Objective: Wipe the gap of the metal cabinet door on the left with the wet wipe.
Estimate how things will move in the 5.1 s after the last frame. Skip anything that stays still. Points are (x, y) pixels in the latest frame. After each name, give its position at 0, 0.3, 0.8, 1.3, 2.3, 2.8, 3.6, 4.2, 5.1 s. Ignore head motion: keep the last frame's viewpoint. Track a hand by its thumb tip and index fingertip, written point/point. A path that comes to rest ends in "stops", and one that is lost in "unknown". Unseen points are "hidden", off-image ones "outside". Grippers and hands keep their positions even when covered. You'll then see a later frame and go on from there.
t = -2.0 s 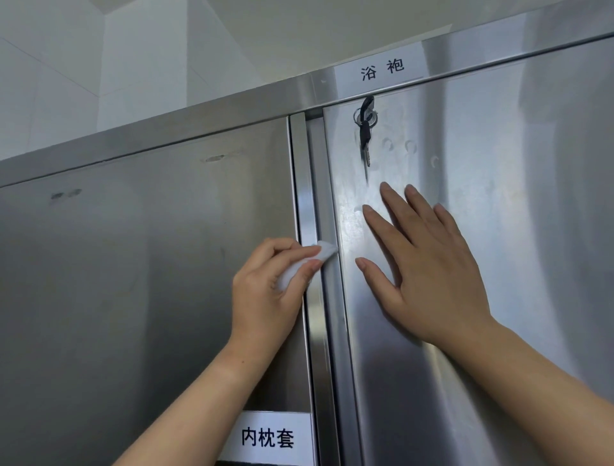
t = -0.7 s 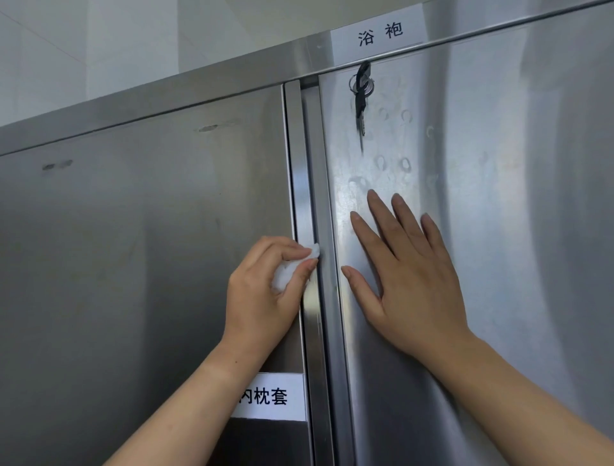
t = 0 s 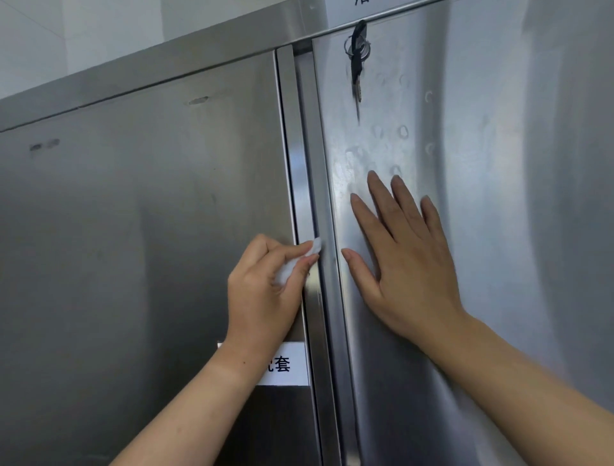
white wet wipe: (296, 261) (296, 272) (302, 315) (305, 318) (303, 351) (304, 369) (309, 408) outside outside
left hand: (310, 251)/(306, 240) (311, 264)/(305, 252) (316, 302)/(312, 289) (320, 307)/(311, 288) (315, 340)/(308, 323) (318, 352)/(313, 341) (323, 391)/(312, 379) (330, 450)/(321, 434) outside
right hand: (351, 248)/(359, 197) (360, 293)/(365, 242) (361, 295)/(366, 242) (361, 296)/(367, 243) (362, 292)/(367, 242) (381, 378)/(378, 325) (381, 375)/(378, 323) (377, 422)/(377, 370) outside/(409, 438)

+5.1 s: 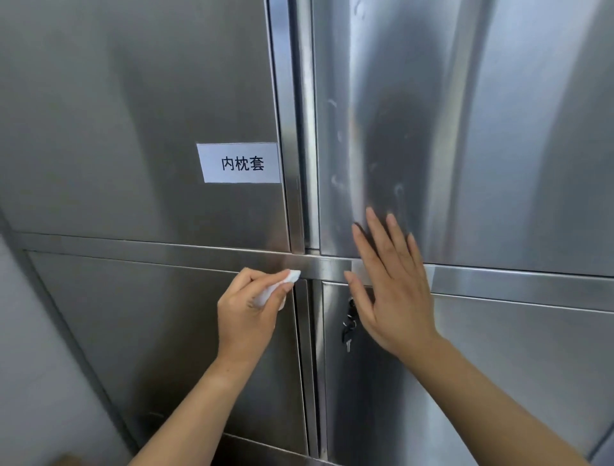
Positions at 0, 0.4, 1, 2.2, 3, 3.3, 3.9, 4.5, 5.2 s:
white wet wipe: (274, 288) (291, 286) (299, 286) (300, 293) (305, 317) (299, 320) (297, 340) stops
left hand: (289, 282)/(288, 266) (302, 279)/(299, 266) (302, 281)/(301, 274) (308, 294)/(304, 282) (310, 317)/(311, 307) (303, 323)/(308, 307) (293, 351)/(299, 316) (304, 340)/(305, 326) (308, 340)/(306, 329)
right hand: (353, 265)/(359, 219) (352, 302)/(358, 261) (356, 331)/(373, 294) (357, 355)/(370, 325) stops

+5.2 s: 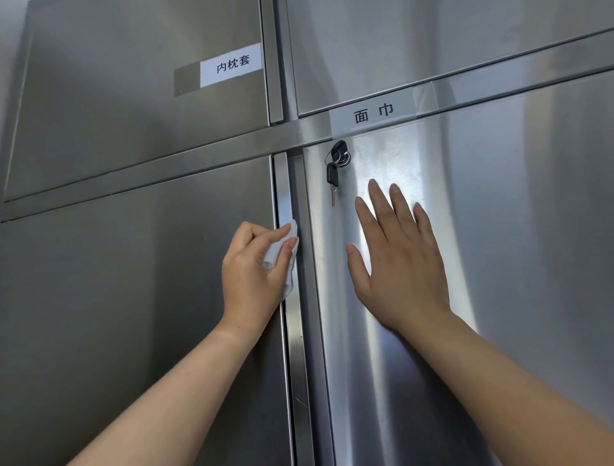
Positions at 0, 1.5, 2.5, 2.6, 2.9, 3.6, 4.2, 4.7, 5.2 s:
white wet wipe: (280, 250) (281, 264) (283, 259) (284, 266) (281, 264) (283, 268) (284, 308) (286, 342) (288, 352)
left hand: (290, 238)/(287, 224) (289, 255)/(291, 240) (294, 255)/(291, 231) (297, 261)/(296, 238) (295, 262)/(291, 244) (296, 265)/(295, 253) (299, 302)/(298, 288) (302, 332)/(302, 313) (302, 332)/(301, 320)
right hand: (358, 241)/(367, 198) (358, 241)/(366, 198) (358, 241)/(366, 199) (358, 240)/(366, 198) (359, 240)/(366, 199) (358, 240)/(367, 198) (358, 241)/(367, 197) (362, 351)/(361, 298) (365, 353)/(364, 299)

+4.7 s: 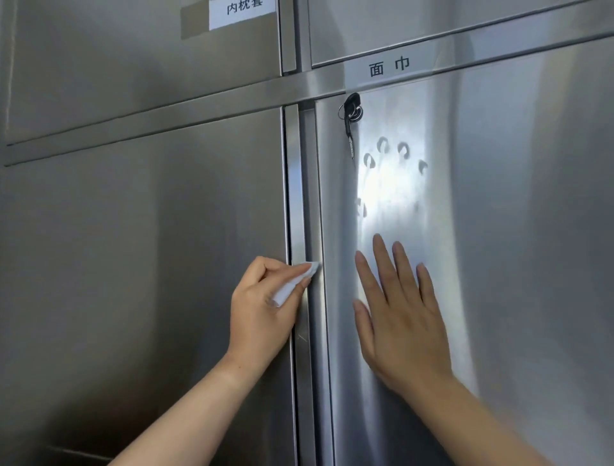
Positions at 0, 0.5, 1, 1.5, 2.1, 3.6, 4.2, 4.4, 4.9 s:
white wet wipe: (293, 284) (293, 294) (294, 334) (294, 339) (295, 344) (299, 458) outside outside outside
left hand: (307, 276)/(308, 260) (307, 278)/(307, 266) (311, 321)/(308, 312) (310, 325)/(306, 318) (311, 331)/(306, 322) (313, 443)/(312, 429) outside/(314, 458) outside/(313, 465) outside
right hand: (361, 296)/(363, 249) (363, 297)/(366, 250) (364, 297)/(366, 251) (364, 297)/(367, 250) (364, 297)/(365, 251) (360, 381)/(363, 333) stops

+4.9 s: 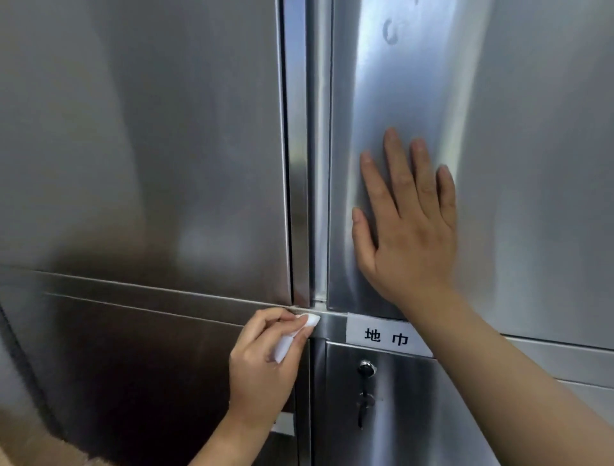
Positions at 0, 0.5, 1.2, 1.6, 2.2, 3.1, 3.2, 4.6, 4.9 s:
white wet wipe: (291, 338) (292, 346) (292, 363) (293, 381) (295, 371) (295, 400) (294, 400) (296, 435) (298, 436)
left hand: (310, 325)/(306, 316) (306, 335)/(306, 323) (299, 356)/(297, 347) (296, 373)/(290, 363) (301, 360)/(295, 351) (300, 392)/(295, 381) (302, 391)/(296, 380) (302, 429)/(301, 413) (304, 430)/(301, 415)
right hand: (366, 202)/(374, 147) (371, 291)/(376, 237) (382, 406)/(393, 366) (373, 402)/(399, 373) (375, 408)/(397, 375) (366, 420)/(395, 387) (365, 419)/(397, 388) (369, 428)/(398, 405) (369, 429)/(397, 405)

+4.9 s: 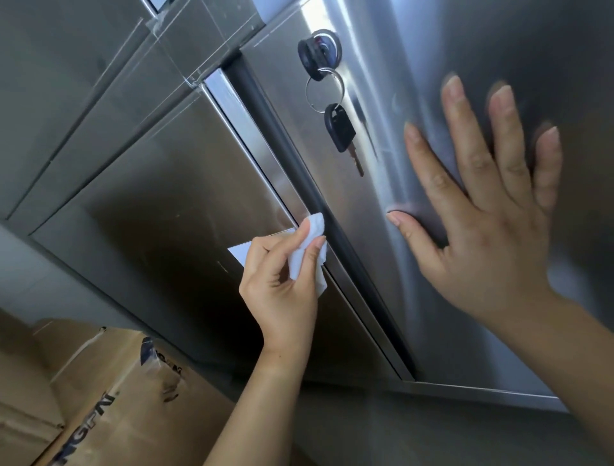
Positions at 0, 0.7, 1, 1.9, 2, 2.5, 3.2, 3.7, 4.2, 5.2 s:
white wet wipe: (307, 247) (319, 268) (303, 252) (337, 296) (340, 301) (351, 305) (358, 308) (366, 326) (375, 332) (393, 358)
left hand: (316, 239)/(299, 219) (328, 263)/(317, 244) (309, 241)/(293, 224) (340, 290)/(334, 274) (343, 294)/(337, 277) (340, 290)/(330, 284) (347, 294)/(331, 288) (359, 308)/(342, 304) (364, 313)/(348, 312) (383, 343)/(366, 343)
right hand: (400, 191)/(425, 112) (400, 190)/(425, 113) (399, 191)/(426, 111) (431, 238)/(455, 183) (436, 245)/(459, 195) (433, 255)/(451, 203) (434, 253)/(452, 202) (409, 301)/(402, 261) (407, 299)/(397, 263) (411, 295)/(399, 260)

